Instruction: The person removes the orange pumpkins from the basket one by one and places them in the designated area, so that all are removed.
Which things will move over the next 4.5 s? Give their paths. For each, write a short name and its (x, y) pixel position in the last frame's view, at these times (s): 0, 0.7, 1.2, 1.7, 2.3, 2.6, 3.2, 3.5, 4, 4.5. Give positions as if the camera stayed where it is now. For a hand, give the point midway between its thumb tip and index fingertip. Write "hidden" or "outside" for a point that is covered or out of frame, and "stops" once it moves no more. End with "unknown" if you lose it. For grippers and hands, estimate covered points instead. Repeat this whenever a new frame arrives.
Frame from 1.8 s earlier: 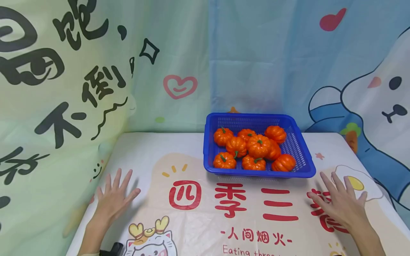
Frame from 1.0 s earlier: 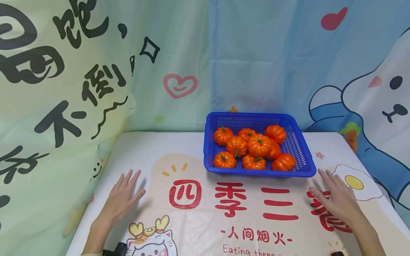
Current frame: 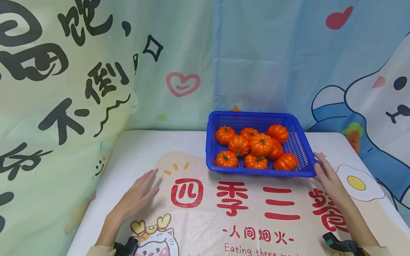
left hand: (165, 178) (175, 176) (187, 168) (200, 162) (227, 147) (241, 141) (257, 136) (262, 133) (268, 142) (269, 144)
right hand: (317, 157) (313, 145) stops

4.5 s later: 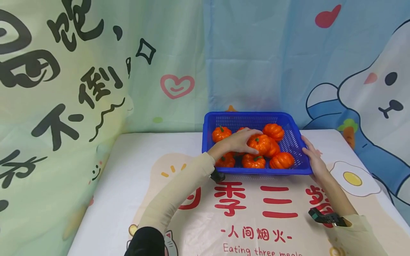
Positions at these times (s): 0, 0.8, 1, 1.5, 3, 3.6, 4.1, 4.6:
small orange pumpkin: (259, 144) (259, 145) (258, 144) (260, 145) (230, 170) (219, 174) (207, 169) (175, 156)
left hand: (264, 143) (265, 143) (265, 143) (267, 144) (236, 167) (224, 172) (213, 166) (182, 154)

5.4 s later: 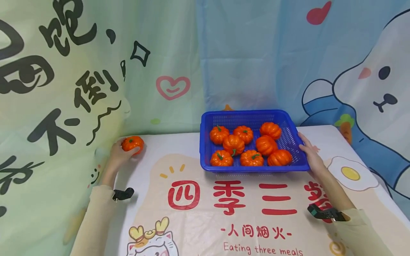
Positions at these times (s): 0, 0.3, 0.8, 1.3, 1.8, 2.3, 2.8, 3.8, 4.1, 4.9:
left hand: (140, 142) (139, 143) (139, 143) (139, 144) (136, 140) (161, 136) (188, 145) (210, 143) (212, 141) (226, 117)

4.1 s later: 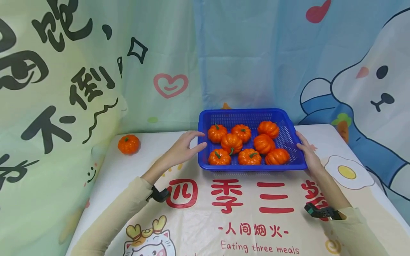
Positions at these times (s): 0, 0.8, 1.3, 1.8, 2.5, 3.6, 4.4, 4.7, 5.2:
small orange pumpkin: (241, 133) (241, 133) (241, 133) (241, 133) (244, 133) (248, 133) (251, 124) (257, 121) (244, 127)
left hand: (210, 139) (224, 115) (238, 109) (246, 117) (249, 131) (253, 131) (256, 122) (261, 118) (246, 126)

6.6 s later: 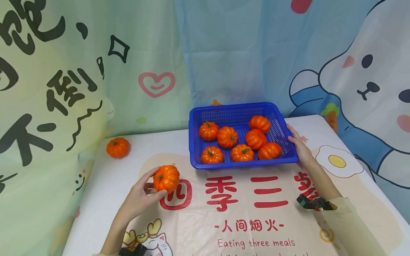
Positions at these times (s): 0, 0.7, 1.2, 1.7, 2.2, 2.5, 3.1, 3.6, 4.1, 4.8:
small orange pumpkin: (167, 179) (153, 155) (150, 142) stops
left hand: (171, 178) (159, 154) (156, 140) (158, 140) (159, 140) (159, 140) (157, 139) (172, 142) (183, 145) (203, 140)

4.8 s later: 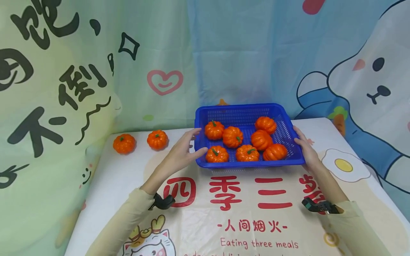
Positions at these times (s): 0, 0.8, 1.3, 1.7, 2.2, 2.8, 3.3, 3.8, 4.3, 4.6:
small orange pumpkin: (265, 125) (265, 125) (265, 125) (265, 125) (265, 125) (268, 125) (268, 126) (267, 128) (272, 123) (277, 113)
left hand: (209, 138) (226, 135) (238, 124) (251, 116) (264, 113) (274, 118) (272, 122) (272, 126) (275, 120) (278, 111)

